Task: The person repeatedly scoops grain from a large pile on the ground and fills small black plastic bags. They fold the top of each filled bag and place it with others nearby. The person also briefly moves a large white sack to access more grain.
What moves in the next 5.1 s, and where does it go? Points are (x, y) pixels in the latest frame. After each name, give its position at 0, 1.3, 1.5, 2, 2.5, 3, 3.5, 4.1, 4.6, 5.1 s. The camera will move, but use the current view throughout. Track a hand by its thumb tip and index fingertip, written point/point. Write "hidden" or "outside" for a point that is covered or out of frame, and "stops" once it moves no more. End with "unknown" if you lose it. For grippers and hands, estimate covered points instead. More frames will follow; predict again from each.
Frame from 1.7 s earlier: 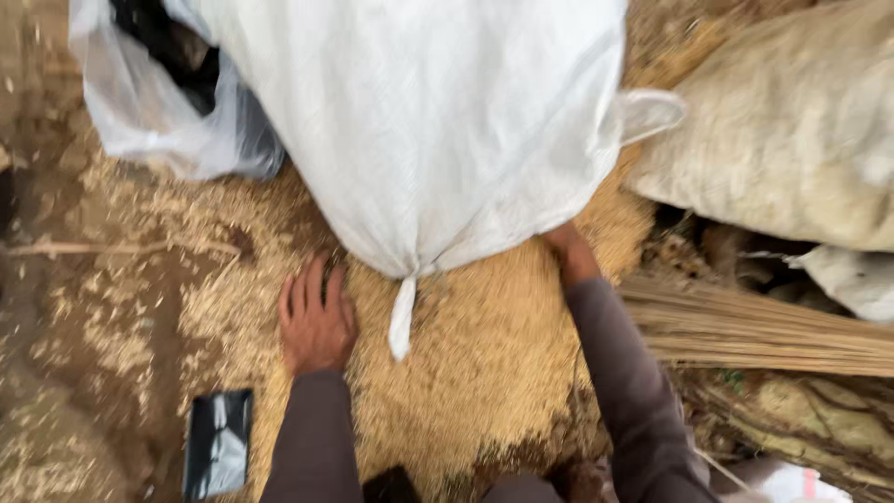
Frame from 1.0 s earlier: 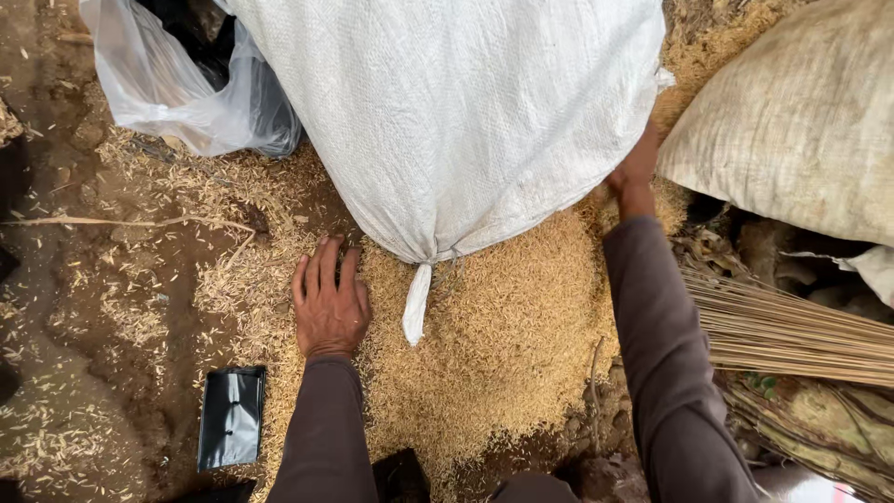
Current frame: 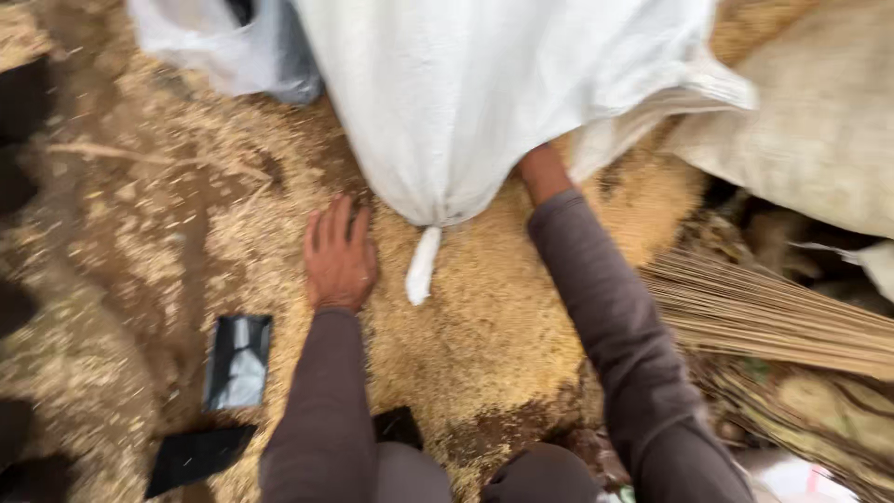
large white woven sack: (489, 77) (530, 96) (531, 107) (528, 171) outside stops
small black plastic bag: (395, 426) (395, 426) (395, 426) (395, 426) (395, 426) (386, 403) (405, 405) (400, 421) (408, 426) (392, 448)
left hand: (369, 241)/(363, 207) (375, 239)/(369, 207) (373, 239)/(368, 210) (377, 235)/(375, 208) (386, 312)/(374, 292) outside outside outside outside/(396, 481) outside
right hand: (492, 108)/(478, 99) (471, 149)/(472, 126) (488, 216)/(492, 198) (534, 185)/(562, 155) (537, 400)/(555, 375) outside outside outside/(399, 501) outside/(434, 502) outside/(423, 493)

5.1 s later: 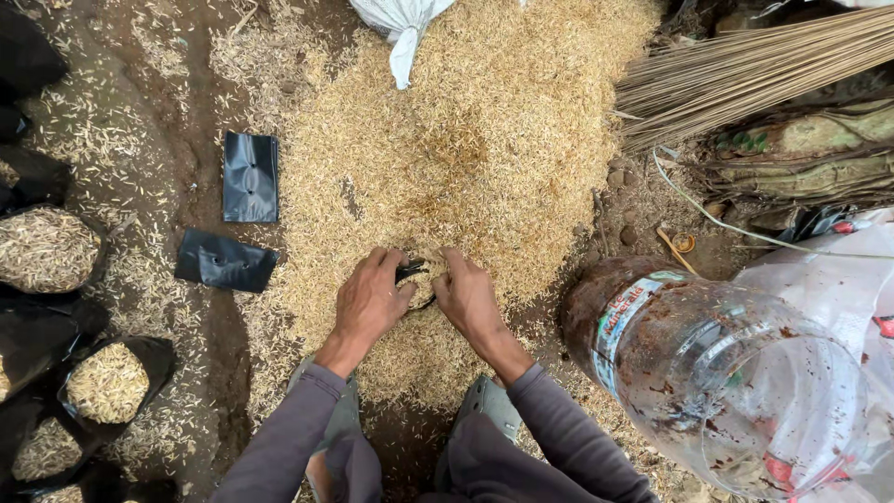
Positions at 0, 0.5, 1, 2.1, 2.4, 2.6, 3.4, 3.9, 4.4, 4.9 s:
small black plastic bag: (416, 282) (416, 278) (412, 270) (414, 275) (414, 282) (415, 281) (408, 298) (409, 291) (408, 296) (226, 429)
left hand: (412, 288)/(403, 265) (401, 285)/(386, 280) (399, 291)/(398, 303) (389, 306)/(402, 290) (386, 315)/(406, 293) (388, 299)/(378, 302) (399, 338)/(394, 351) (402, 302)/(387, 272) (405, 313)/(376, 283) (253, 444)/(243, 407)
right hand: (445, 278)/(440, 254) (431, 279)/(440, 244) (430, 282)/(413, 270) (447, 292)/(446, 279) (470, 283)/(481, 245) (467, 278)/(470, 251) (419, 310)/(419, 270) (417, 302)/(421, 267) (424, 299)/(428, 269) (355, 388)/(332, 349)

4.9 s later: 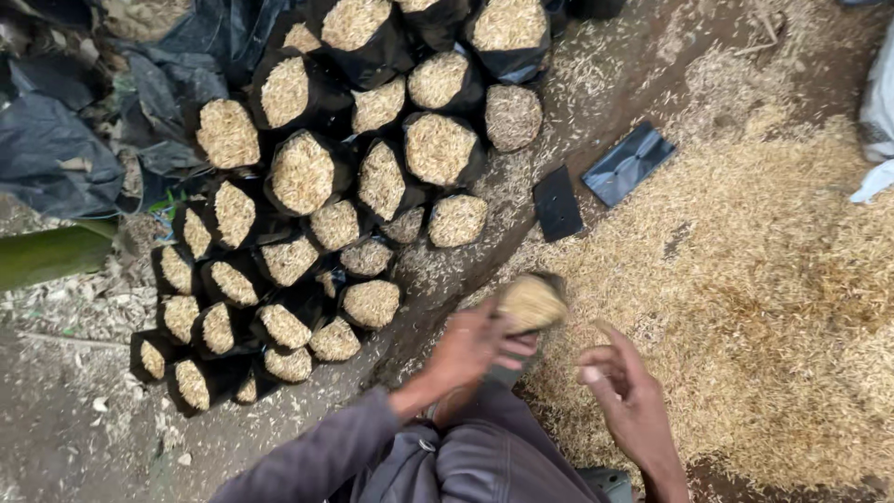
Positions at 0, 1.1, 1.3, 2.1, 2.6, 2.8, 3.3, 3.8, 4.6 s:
small black plastic bag: (531, 303) (422, 271) stops
small black plastic bag: (556, 204) (556, 204) (550, 202) (562, 196) (593, 239) (656, 274) (677, 316) (695, 321) (672, 376)
left hand: (507, 323)/(517, 295) (453, 318)/(467, 311) (499, 330)/(512, 333) (555, 289)/(563, 288) (606, 283)/(600, 269) (650, 295)/(645, 299) (677, 358)/(661, 349) (685, 351)/(681, 333) (714, 357)/(725, 349)
right hand: (587, 371)/(595, 330) (543, 251)/(573, 239) (562, 232)/(584, 210) (561, 244)/(573, 219) (615, 282)/(616, 270) (650, 328)/(657, 312) (696, 348)/(688, 339) (685, 361)/(688, 348) (721, 403)/(727, 400)

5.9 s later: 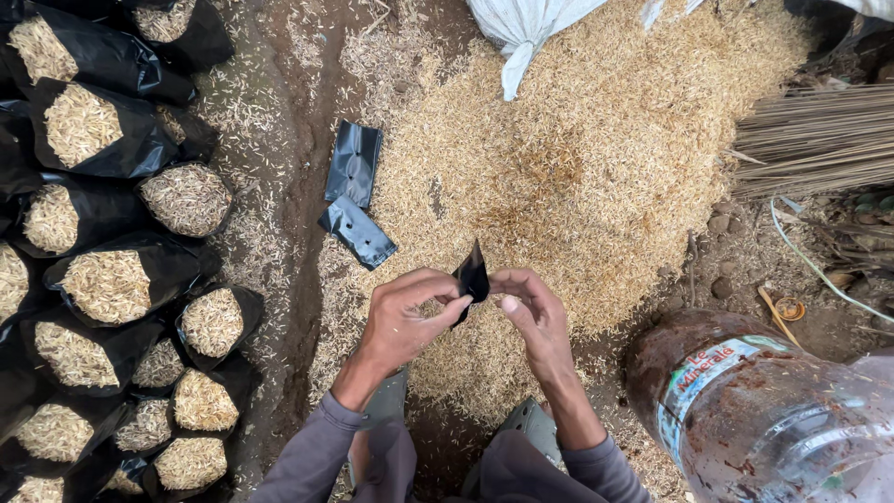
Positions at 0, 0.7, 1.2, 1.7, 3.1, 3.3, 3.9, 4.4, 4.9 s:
small black plastic bag: (471, 279) (465, 284) (467, 280) (485, 271) (491, 280) (476, 298) (459, 273) (445, 294) (450, 291)
left hand: (463, 302)/(464, 294) (455, 317)/(457, 305) (465, 294)/(454, 279) (454, 292)/(450, 281) (471, 308)/(467, 294) (452, 304)/(452, 288) (438, 273)/(432, 274) (431, 280)/(427, 278) (424, 289)/(421, 284)
right hand: (503, 300)/(491, 284) (494, 296)/(487, 291) (499, 290)/(495, 278) (501, 285)/(514, 263) (487, 310)/(495, 311) (495, 291)/(493, 282) (514, 265)/(528, 220) (466, 311)/(463, 257) (476, 294)/(484, 256)

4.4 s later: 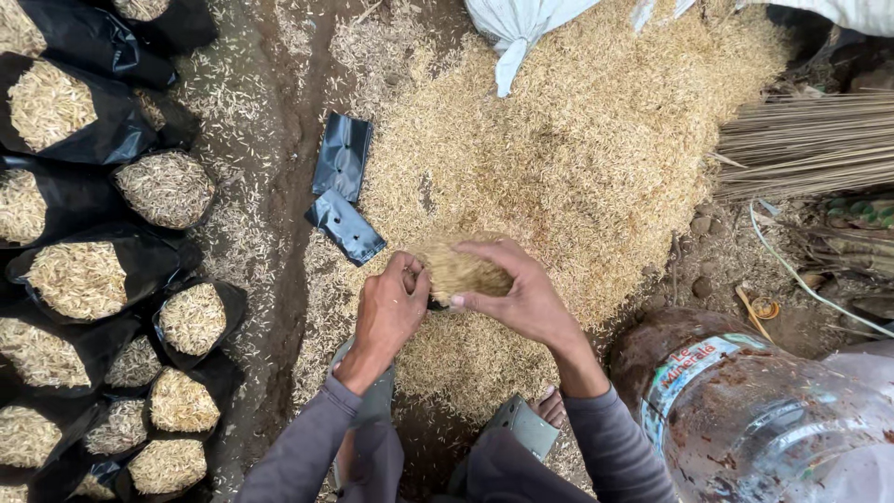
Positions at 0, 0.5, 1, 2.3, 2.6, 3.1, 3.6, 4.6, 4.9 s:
left hand: (423, 272)/(418, 270) (416, 281)/(413, 276) (429, 306)/(415, 335) (417, 297)/(407, 285) (426, 293)/(421, 286) (436, 286)/(420, 273) (428, 266)/(430, 245) (425, 305)/(420, 314) (436, 295)/(420, 253)
right hand: (459, 303)/(456, 248) (468, 286)/(477, 248) (482, 306)/(484, 270) (464, 301)/(467, 285) (468, 288)/(475, 279) (463, 281)/(466, 261) (490, 311)/(494, 270) (443, 300)/(450, 257) (445, 304)/(459, 254)

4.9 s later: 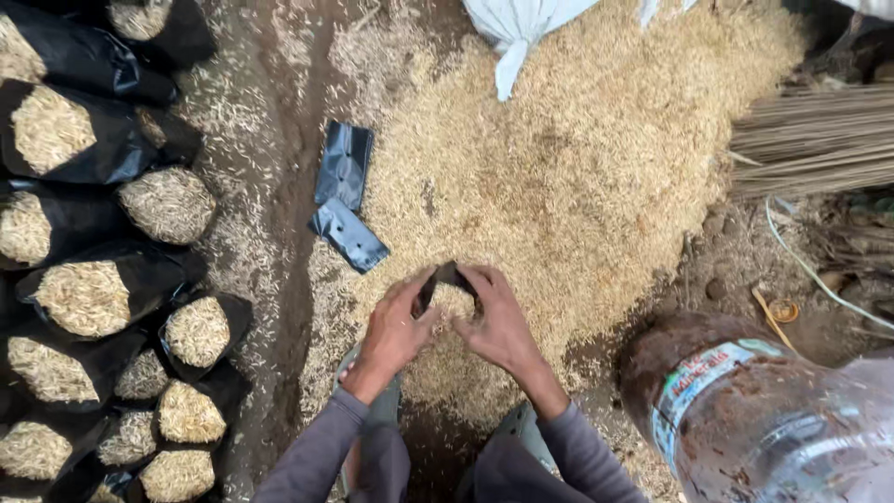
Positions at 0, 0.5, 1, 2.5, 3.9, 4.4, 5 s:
small black plastic bag: (447, 293) (442, 295) (439, 320) (276, 484) hidden hidden hidden
small black plastic bag: (349, 235) (349, 235) (349, 235) (349, 235) (337, 244) (374, 225) (456, 262)
left hand: (439, 306)/(423, 264) (432, 307)/(427, 263) (429, 308)/(431, 266) outside/(258, 487) outside (405, 252)/(375, 252) (444, 287)/(442, 282)
right hand: (448, 315)/(462, 265) (455, 307)/(459, 281) (455, 307)/(454, 290) (418, 309)/(407, 287) (338, 260)/(347, 239) (457, 286)/(454, 282) (459, 291)/(460, 272)

